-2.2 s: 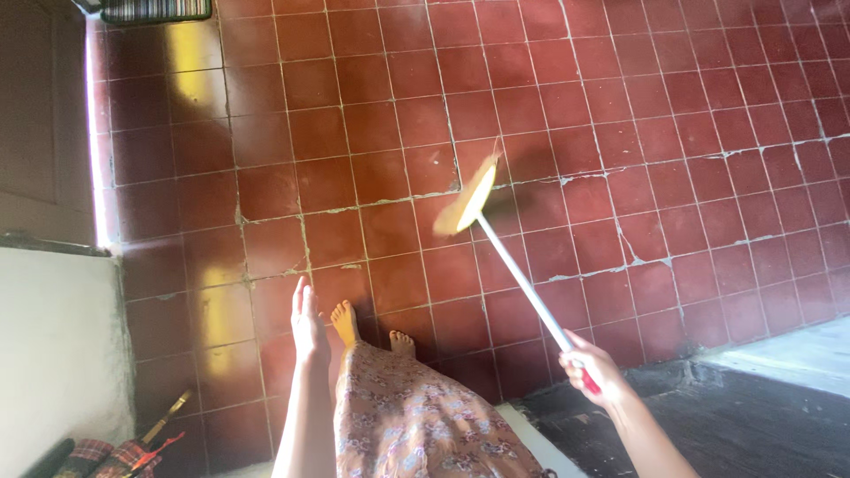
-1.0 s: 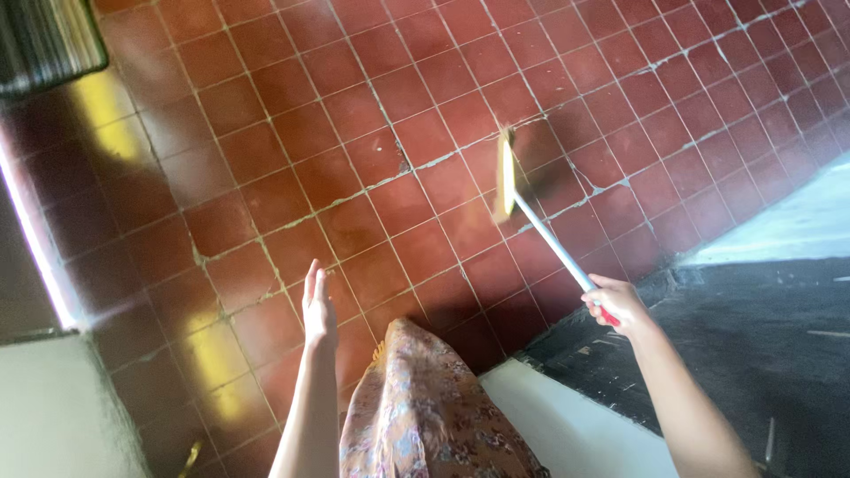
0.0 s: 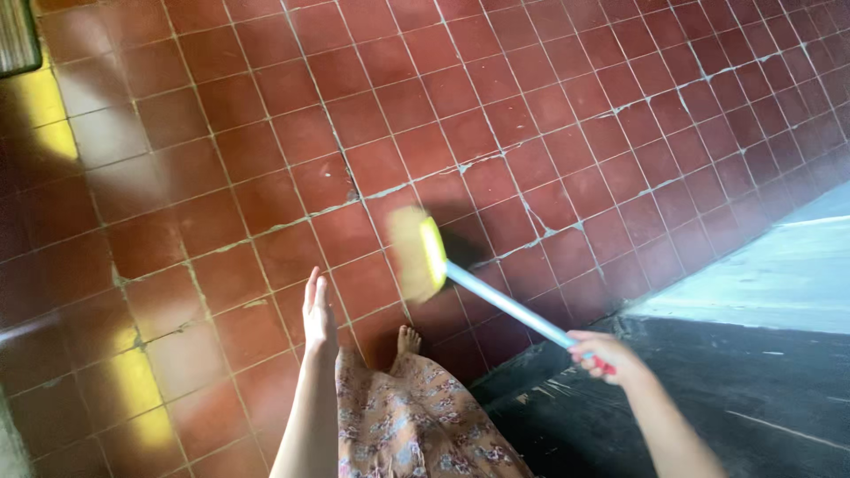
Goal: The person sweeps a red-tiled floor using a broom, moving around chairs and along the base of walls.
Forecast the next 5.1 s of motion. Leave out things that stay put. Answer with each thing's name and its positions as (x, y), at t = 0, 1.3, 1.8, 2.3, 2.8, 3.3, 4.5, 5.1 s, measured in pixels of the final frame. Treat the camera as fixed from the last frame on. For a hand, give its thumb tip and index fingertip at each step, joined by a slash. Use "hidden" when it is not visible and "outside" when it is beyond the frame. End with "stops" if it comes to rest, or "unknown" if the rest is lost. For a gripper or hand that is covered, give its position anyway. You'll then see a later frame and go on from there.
broom with yellow head and white handle: (494, 296) (530, 195) (398, 166) (474, 130) (471, 80) (359, 83) outside outside
left hand: (322, 279)/(317, 266) (358, 193)/(348, 187) (348, 175)/(338, 173) (360, 137)/(349, 137) (360, 91)/(350, 92) (324, 57)/(314, 60) outside/(258, 4) outside
right hand: (573, 351)/(564, 334) (595, 243)/(582, 233) (504, 201)/(480, 199) (545, 144)/(534, 148) (585, 119)/(561, 118) (417, 96)/(406, 100) (349, 3)/(347, 7) outside

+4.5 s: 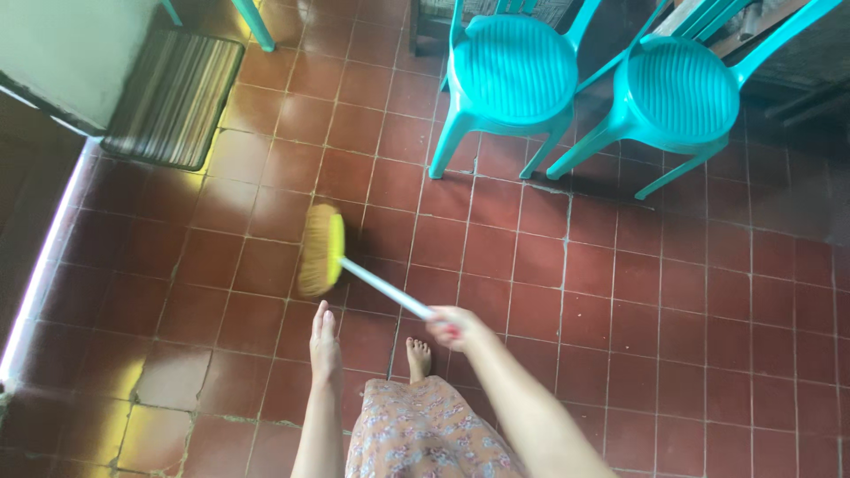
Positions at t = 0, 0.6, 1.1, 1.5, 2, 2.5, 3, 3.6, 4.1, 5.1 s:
broom with yellow head and white handle: (379, 283) (526, 296) (372, 205) (514, 261) (493, 241) (567, 295) (551, 290) (529, 349) (613, 357) (641, 461)
left hand: (328, 314)/(324, 301) (356, 244)/(355, 237) (347, 202)/(344, 196) (370, 208)/(368, 202) (414, 221)/(408, 212) (412, 245)/(407, 235) (419, 266)/(414, 254) (410, 306)/(405, 291) (433, 335)/(427, 315) (450, 431)/(442, 404)
right hand: (425, 315)/(422, 311) (627, 399)/(605, 373) (420, 243)/(415, 233) (566, 309)/(556, 306) (550, 323)/(534, 305) (608, 354)/(599, 345) (604, 402)/(595, 374) (582, 428)/(575, 415) (643, 472)/(638, 438) outside

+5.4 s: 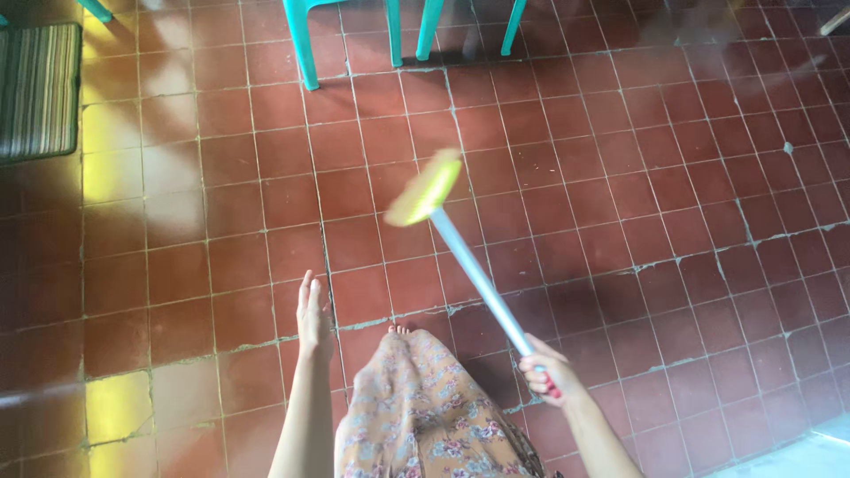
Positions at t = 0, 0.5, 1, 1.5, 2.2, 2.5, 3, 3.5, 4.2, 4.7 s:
broom with yellow head and white handle: (473, 268) (383, 374) (565, 356) (419, 437) (600, 432) (622, 437) outside (618, 465) outside outside
left hand: (315, 284)/(311, 272) (312, 353)/(308, 336) (332, 408)/(326, 385) (375, 431)/(368, 407) outside/(405, 476) outside outside outside outside outside
right hand: (528, 366)/(526, 335) (456, 424)/(444, 405) (598, 431)/(595, 404) outside outside outside outside outside outside outside

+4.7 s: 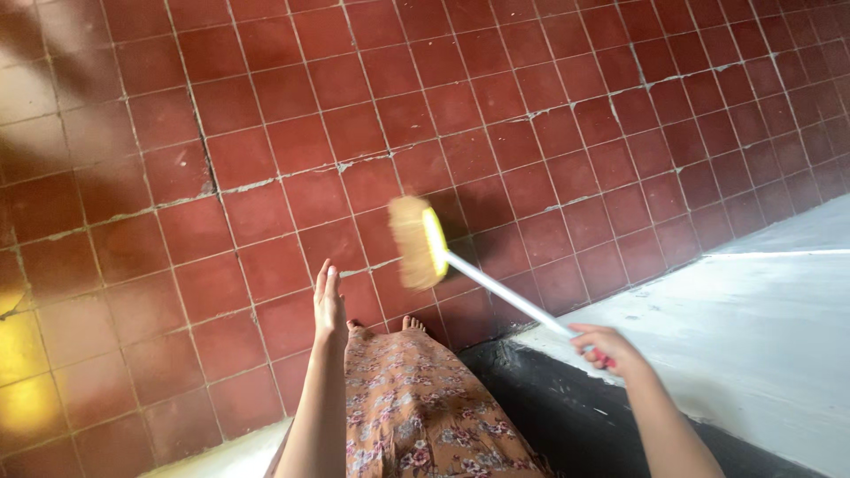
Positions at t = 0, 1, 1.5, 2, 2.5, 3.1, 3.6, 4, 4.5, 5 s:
broom with yellow head and white handle: (498, 288) (405, 307) (537, 258) (488, 231) (455, 285) (572, 243) (510, 333) (590, 288) (563, 351) (610, 311)
left hand: (332, 270)/(329, 260) (369, 261)/(363, 253) (364, 266)/(358, 257) (368, 259)/(361, 250) (372, 253)/(367, 246) (381, 243)/(375, 237) (405, 257)/(395, 249) (420, 270)/(410, 259) (480, 294)/(461, 281) (548, 314)/(524, 296)
right hand: (575, 345)/(569, 326) (479, 350)/(466, 330) (598, 311)/(595, 297) (550, 311)/(542, 287) (529, 332)/(516, 321) (612, 334)/(610, 315) (599, 400)/(587, 383) (620, 366)/(623, 347) (671, 414)/(652, 393) (634, 371)/(631, 372)

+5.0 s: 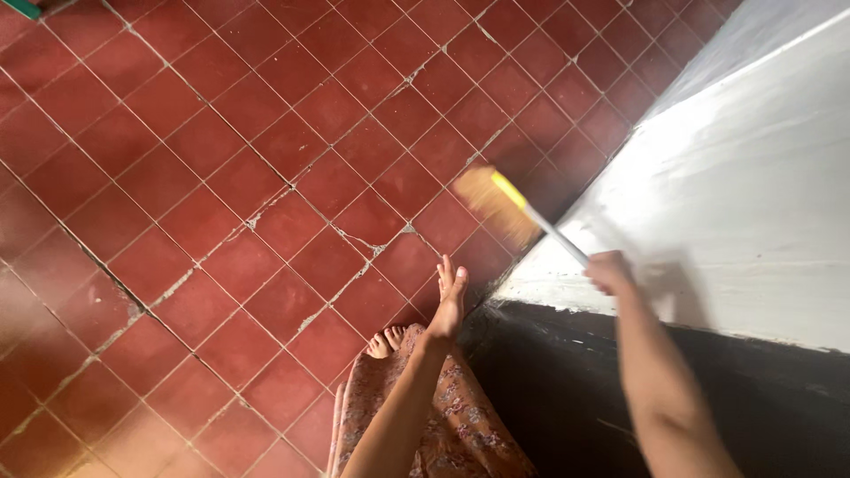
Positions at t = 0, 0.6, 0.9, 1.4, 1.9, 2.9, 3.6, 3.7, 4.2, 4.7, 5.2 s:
broom with yellow head and white handle: (545, 224) (507, 259) (518, 241) (521, 177) (445, 205) (452, 196) (319, 207) (284, 226) (243, 220) (379, 120) (215, 143)
left hand: (460, 269)/(443, 257) (428, 259)/(411, 251) (431, 251)/(418, 242) (424, 210)/(409, 205) (422, 200)/(408, 197) (355, 267)/(337, 260) (267, 238)/(257, 234) (255, 236)/(246, 230) (229, 233)/(223, 231) (216, 214)/(209, 213) (168, 190)/(165, 189)
right hand: (586, 272)/(586, 273) (573, 324)/(568, 304) (557, 293)/(557, 280) (544, 248)/(549, 228) (539, 241)/(525, 232) (526, 208)/(523, 212) (422, 236)/(402, 239) (382, 243)/(370, 246) (305, 212)/(308, 216) (458, 118)/(444, 120) (324, 121)/(316, 131)

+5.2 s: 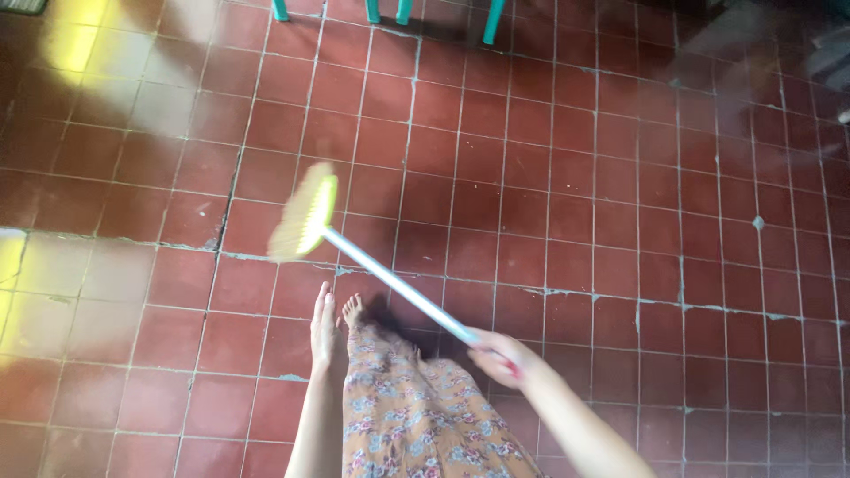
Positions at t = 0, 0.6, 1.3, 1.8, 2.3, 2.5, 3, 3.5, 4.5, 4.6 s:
broom with yellow head and white handle: (389, 278) (408, 238) (394, 185) (301, 148) (469, 164) (457, 147) (271, 70) (406, 84) outside outside
left hand: (327, 296)/(327, 282) (307, 224)/(304, 215) (284, 174)/(284, 170) (261, 143)/(262, 144) (287, 115)/(287, 118) (286, 101)/(287, 104) (248, 54)/(249, 60) (238, 13)/(241, 21) outside outside
right hand: (476, 340)/(462, 335) (469, 279)/(463, 283) (476, 252)/(461, 239) (352, 176)/(344, 177) (533, 207)/(521, 205) (535, 195)/(526, 192) (324, 100)/(318, 99) (444, 115)/(441, 120) (351, 9)/(349, 19) (382, 6)/(374, 12)

